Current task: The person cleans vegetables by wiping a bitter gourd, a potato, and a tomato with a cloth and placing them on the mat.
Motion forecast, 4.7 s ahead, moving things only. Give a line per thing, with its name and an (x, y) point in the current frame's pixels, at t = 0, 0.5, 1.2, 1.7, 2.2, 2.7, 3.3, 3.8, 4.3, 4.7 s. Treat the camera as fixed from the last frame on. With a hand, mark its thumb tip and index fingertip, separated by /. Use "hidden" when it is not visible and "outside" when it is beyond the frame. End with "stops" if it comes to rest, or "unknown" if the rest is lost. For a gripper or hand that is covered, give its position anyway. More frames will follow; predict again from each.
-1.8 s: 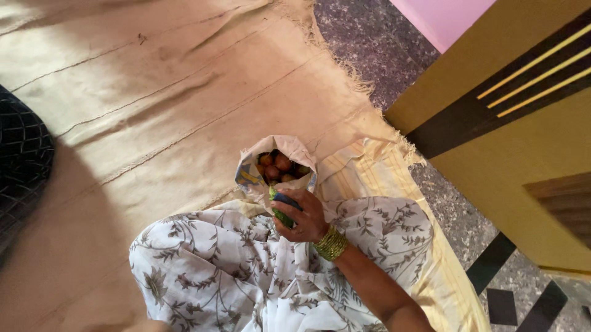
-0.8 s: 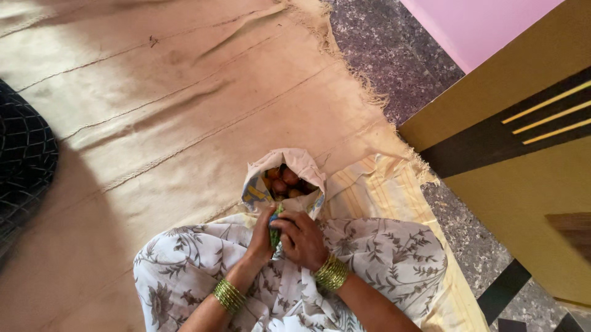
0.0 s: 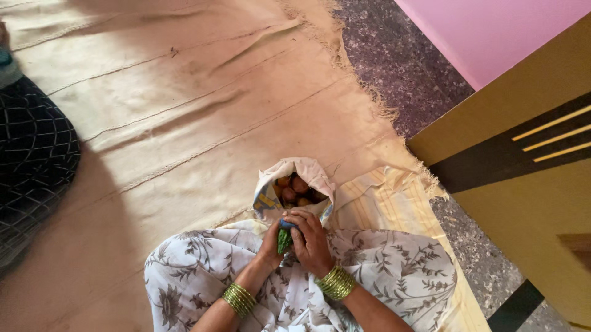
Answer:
green bitter gourd: (284, 240) (285, 237) (288, 238) (288, 237) (287, 235) (285, 241) (287, 235) (285, 224) (284, 221) (291, 232)
small blue cloth: (288, 224) (292, 226) (288, 226) (289, 231) (287, 234) (286, 237) (290, 233) (283, 235) (275, 244) (296, 220)
right hand: (292, 228)/(288, 217) (298, 233)/(293, 218) (298, 237)/(292, 228) (298, 237)/(294, 232) (298, 243)/(292, 237) (295, 247)/(290, 241) (300, 243)/(295, 233) (293, 247)/(288, 237) (286, 259)/(278, 250) (306, 230)/(299, 218)

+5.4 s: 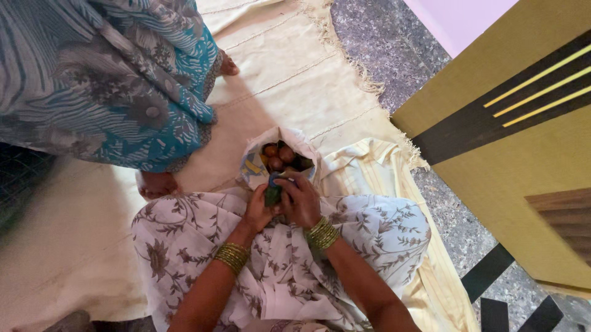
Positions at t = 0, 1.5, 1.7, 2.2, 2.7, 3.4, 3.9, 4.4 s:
green bitter gourd: (272, 195) (276, 194) (279, 194) (277, 193) (277, 190) (272, 182) (277, 197) (274, 181)
small blue cloth: (275, 180) (291, 178) (293, 178) (283, 177) (279, 191) (266, 199) (287, 184) (271, 194)
right hand: (284, 193)/(277, 181) (292, 180)/(292, 171) (293, 179)/(294, 173) (289, 183)/(284, 172) (280, 195)/(279, 183) (267, 207)/(265, 192) (285, 187)/(285, 175) (273, 202)/(271, 188)

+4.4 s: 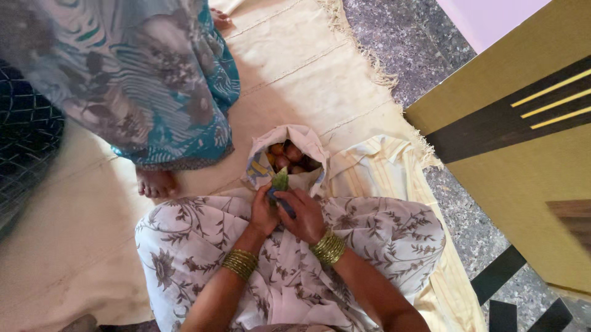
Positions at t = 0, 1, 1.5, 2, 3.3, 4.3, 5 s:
green bitter gourd: (280, 183) (285, 184) (292, 195) (286, 188) (283, 185) stops
small blue cloth: (278, 199) (276, 204) (303, 179) (289, 192) (278, 203) (282, 195) (279, 194)
left hand: (268, 185)/(282, 183) (274, 187)/(285, 180) (283, 190)/(295, 186) (275, 189)/(286, 181) (272, 189)/(283, 181) (274, 188)/(286, 186) (273, 186)/(282, 177)
right hand: (280, 208)/(278, 194) (279, 211)/(275, 199) (301, 179)/(302, 170) (288, 197)/(287, 185) (281, 208)/(277, 196) (289, 200)/(284, 188) (285, 203)/(281, 193)

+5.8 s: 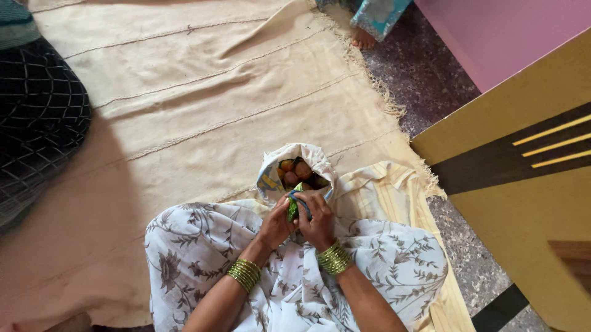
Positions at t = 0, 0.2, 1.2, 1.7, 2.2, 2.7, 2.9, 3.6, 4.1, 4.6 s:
green bitter gourd: (293, 207) (291, 196) (296, 192) (301, 218) (302, 214) (293, 210) (295, 212) (296, 207) (292, 201) (295, 216)
small blue cloth: (297, 199) (287, 208) (297, 203) (311, 208) (296, 226) (287, 227) (288, 228) (292, 221) (289, 213) (301, 202)
left hand: (287, 201)/(296, 192) (283, 201)/(291, 192) (286, 200)/(296, 195) (295, 210)/(306, 205) (294, 209)/(307, 214) (282, 209)/(297, 214) (285, 209)/(298, 214) (286, 206)/(300, 213) (283, 203)/(295, 202) (287, 206)/(301, 208)
right hand: (300, 203)/(298, 194) (292, 214)/(288, 205) (302, 220)/(294, 208) (318, 216)/(311, 203) (305, 242)/(295, 229) (297, 243)/(286, 234) (299, 237)/(290, 229) (303, 236)/(294, 223) (299, 224)/(291, 210) (309, 208)/(302, 195)

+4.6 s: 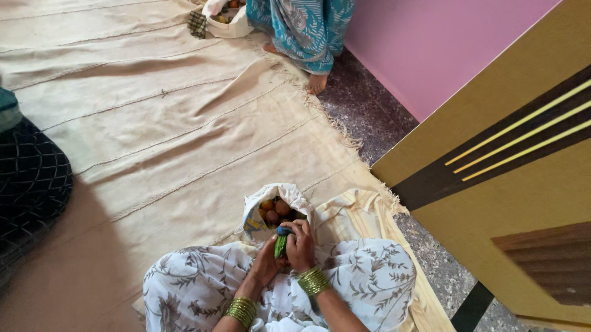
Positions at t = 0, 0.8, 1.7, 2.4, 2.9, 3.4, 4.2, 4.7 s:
green bitter gourd: (281, 245) (271, 247) (271, 244) (269, 253) (270, 249) (273, 247) (270, 239) (264, 241)
small blue cloth: (284, 231) (268, 242) (272, 233) (266, 263) (267, 261) (271, 241) (260, 249) (261, 244)
left hand: (272, 237)/(284, 237) (265, 237)/(279, 239) (264, 238)/(277, 240) (262, 248)/(278, 244) (263, 246)/(275, 248) (267, 239)/(281, 238) (259, 240)/(276, 235) (257, 238)/(272, 234)
right hand: (291, 235)/(284, 225) (280, 247)/(270, 238) (281, 237)/(273, 230) (277, 278)/(267, 271) (278, 274)/(270, 266) (283, 252)/(274, 243) (267, 264)/(257, 256) (274, 254)/(264, 246)

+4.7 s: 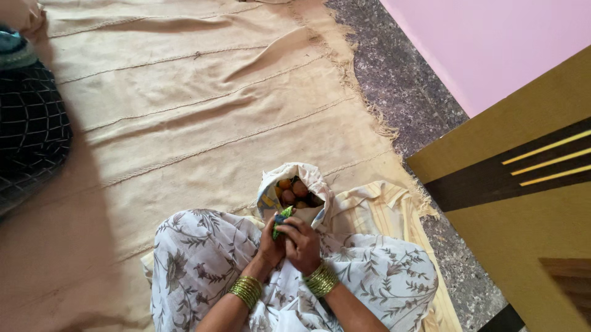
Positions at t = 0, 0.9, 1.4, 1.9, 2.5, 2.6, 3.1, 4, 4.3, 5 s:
green bitter gourd: (282, 219) (281, 219) (281, 227) (286, 228) (281, 220) (286, 219) (283, 218) (281, 220) (287, 232) (286, 232)
small blue cloth: (279, 221) (271, 234) (286, 216) (286, 222) (271, 233) (277, 227) (276, 227) (268, 234) (290, 216) (288, 216)
left hand: (275, 215)/(290, 214) (273, 214)/(291, 211) (276, 216)/(290, 222) (280, 219)/(294, 222) (274, 213)/(291, 209) (278, 216)/(293, 215) (275, 217)/(290, 216) (273, 213)/(288, 214) (282, 219)/(296, 225) (280, 219)/(296, 225)
right hand: (291, 234)/(282, 224) (282, 246)/(272, 239) (299, 227)/(291, 218) (297, 230)/(290, 224) (280, 245)/(273, 238) (284, 241)/(277, 234) (287, 239)/(279, 232) (279, 247)/(270, 240) (299, 226)/(292, 218) (298, 227)/(290, 220)

